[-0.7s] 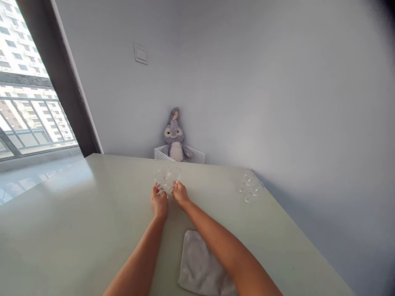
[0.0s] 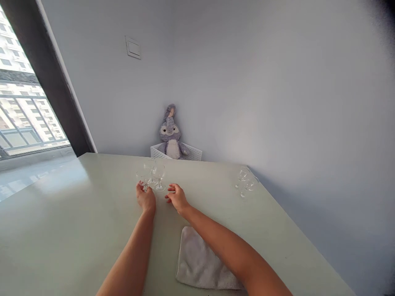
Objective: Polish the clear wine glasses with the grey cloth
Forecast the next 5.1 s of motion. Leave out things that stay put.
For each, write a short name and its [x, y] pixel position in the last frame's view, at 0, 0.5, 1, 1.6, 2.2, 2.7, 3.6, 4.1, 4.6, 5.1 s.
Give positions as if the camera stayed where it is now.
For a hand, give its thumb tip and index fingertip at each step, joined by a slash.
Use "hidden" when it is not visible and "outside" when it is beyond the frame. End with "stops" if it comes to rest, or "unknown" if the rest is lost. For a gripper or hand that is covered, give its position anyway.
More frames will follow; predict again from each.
grey cloth: [202, 261] [202, 261] [202, 261] [202, 261] [202, 261] [202, 261] [202, 261] [215, 272] [198, 204] [218, 177]
clear wine glass: [246, 186] [247, 188] [213, 191] [162, 182] stops
clear wine glass: [241, 178] [241, 178] [241, 178] [241, 178] [241, 178] [242, 178] [157, 189] [154, 193] stops
left hand: [149, 187]/[142, 181] [146, 186]/[139, 182] [149, 187]/[140, 183] [150, 189]/[142, 184] [151, 190]/[144, 183] [149, 191]/[140, 183] [209, 237]/[209, 246] [174, 198]/[177, 206] [181, 204]/[182, 213] [189, 207]/[186, 217]
right hand: [169, 195]/[169, 186] [247, 193]/[252, 192] [209, 194]/[208, 192] [158, 194]/[156, 191] [168, 190]/[168, 185] [240, 185]/[244, 181] [157, 202]/[154, 196] [218, 260]/[203, 256] [196, 207]/[190, 199] [215, 177]/[214, 172]

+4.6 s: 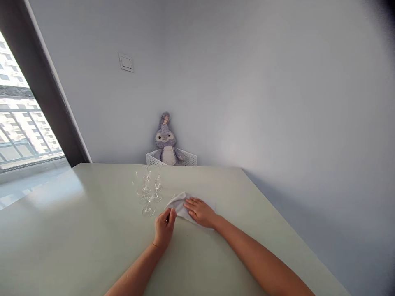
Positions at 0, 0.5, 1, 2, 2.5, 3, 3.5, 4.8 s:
grey cloth: [188, 209] [211, 181] [256, 200] [204, 207] [206, 207] [210, 206] [183, 230] [195, 221]
clear wine glass: [147, 200] [147, 200] [147, 200] [147, 200] [151, 193] [181, 200] [183, 202] [185, 203]
left hand: [174, 210]/[175, 220] [182, 213]/[179, 224] [182, 213]/[181, 222] [140, 211]/[145, 212] [144, 197]/[149, 199] [177, 196]/[177, 195] [185, 204]/[185, 199] [187, 206]/[189, 196]
right hand: [190, 212]/[184, 205] [209, 181]/[208, 177] [251, 197]/[252, 192] [198, 208]/[196, 208] [209, 197]/[209, 203] [216, 195]/[213, 191] [186, 214]/[183, 208] [196, 205]/[190, 208]

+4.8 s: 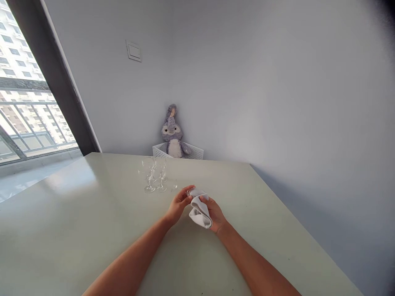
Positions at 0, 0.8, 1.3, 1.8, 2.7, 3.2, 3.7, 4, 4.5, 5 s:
grey cloth: [199, 210] [193, 214] [195, 213] [195, 210] [216, 186] [208, 200] [199, 198] [193, 198] [197, 216] [197, 201]
clear wine glass: [189, 193] [190, 194] [190, 193] [189, 193] [188, 185] [201, 201] [195, 199] [194, 198] [197, 198] [188, 194]
left hand: [191, 196]/[193, 187] [190, 194]/[192, 187] [192, 197]/[193, 186] [192, 196]/[193, 187] [182, 194]/[182, 196] [197, 205]/[197, 204] [196, 204]/[197, 199] [194, 205]/[196, 200] [201, 208]/[197, 189] [193, 196]/[186, 186]
right hand: [200, 196]/[194, 199] [197, 199]/[194, 198] [199, 197]/[194, 197] [199, 198]/[195, 197] [214, 192]/[211, 184] [208, 192]/[204, 194] unknown

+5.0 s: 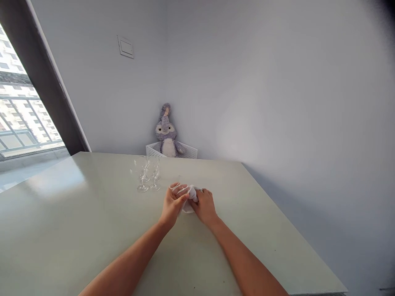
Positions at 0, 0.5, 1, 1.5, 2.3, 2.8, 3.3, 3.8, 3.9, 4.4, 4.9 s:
grey cloth: [190, 199] [189, 203] [188, 198] [186, 206] [186, 206] [183, 205] [182, 206] [204, 204] [203, 200] [187, 208] [185, 207]
clear wine glass: [154, 175] [154, 175] [154, 175] [154, 175] [154, 175] [154, 175] [154, 175] [169, 178] [173, 181] [181, 189] [181, 190]
clear wine glass: [181, 192] [180, 192] [173, 190] [170, 187] [225, 171] stops
left hand: [186, 194]/[179, 185] [185, 193]/[177, 184] [181, 190]/[171, 183] [181, 193]/[171, 182] [189, 204]/[190, 193] [162, 188]/[158, 186] [157, 180]/[154, 177] [169, 184]/[166, 180] [173, 186]/[169, 181] [186, 197]/[180, 185] [179, 190]/[181, 181]
right hand: [191, 199]/[190, 194] [193, 201]/[190, 195] [190, 200]/[188, 197] [194, 196]/[193, 191] [222, 175]/[221, 176] [194, 192]/[194, 194] [188, 200]/[190, 207] [210, 185]/[205, 193] [211, 185]/[206, 189] [187, 199]/[183, 194] [189, 197]/[185, 199]

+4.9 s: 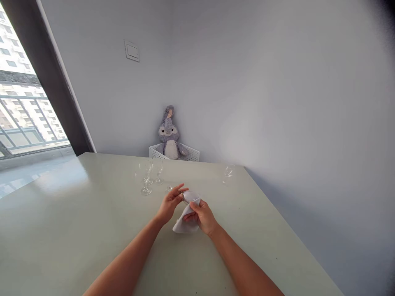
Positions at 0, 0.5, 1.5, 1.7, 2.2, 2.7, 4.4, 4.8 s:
grey cloth: [188, 212] [189, 211] [194, 206] [200, 198] [209, 190] [197, 194] hidden [192, 201]
clear wine glass: [185, 194] [184, 194] [189, 200] [193, 202] [179, 186] [191, 195] [185, 198] [171, 194]
left hand: [182, 194]/[184, 185] [185, 197]/[188, 188] [187, 204]/[189, 198] [188, 206]/[190, 204] [179, 191]/[179, 191] [186, 202]/[185, 201] [189, 198]/[181, 189] [177, 190]/[169, 187]
right hand: [192, 202]/[188, 203] [196, 196]/[191, 201] [194, 210]/[192, 209] [202, 207]/[198, 208] [207, 195]/[206, 185] [194, 201]/[192, 190] unknown

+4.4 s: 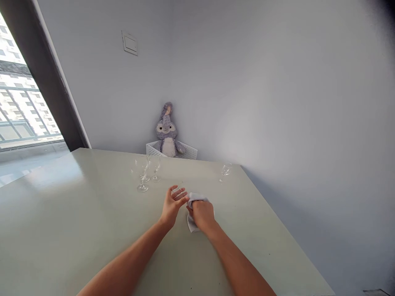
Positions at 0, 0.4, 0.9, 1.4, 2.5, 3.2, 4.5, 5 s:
grey cloth: hidden [189, 198] [193, 199] [176, 225] [184, 231] [179, 230] [195, 207] [199, 201]
clear wine glass: [141, 175] [141, 175] [141, 175] [141, 175] [141, 175] [141, 175] [170, 182] [174, 189]
clear wine glass: [181, 196] [168, 192] [176, 189] [169, 189] [215, 171] stops
left hand: [186, 196]/[178, 186] [174, 188]/[166, 184] [183, 196]/[173, 182] [178, 194]/[164, 180] [185, 203]/[184, 189] [137, 184]/[132, 182] [163, 183]/[169, 183] [174, 189]/[175, 184]

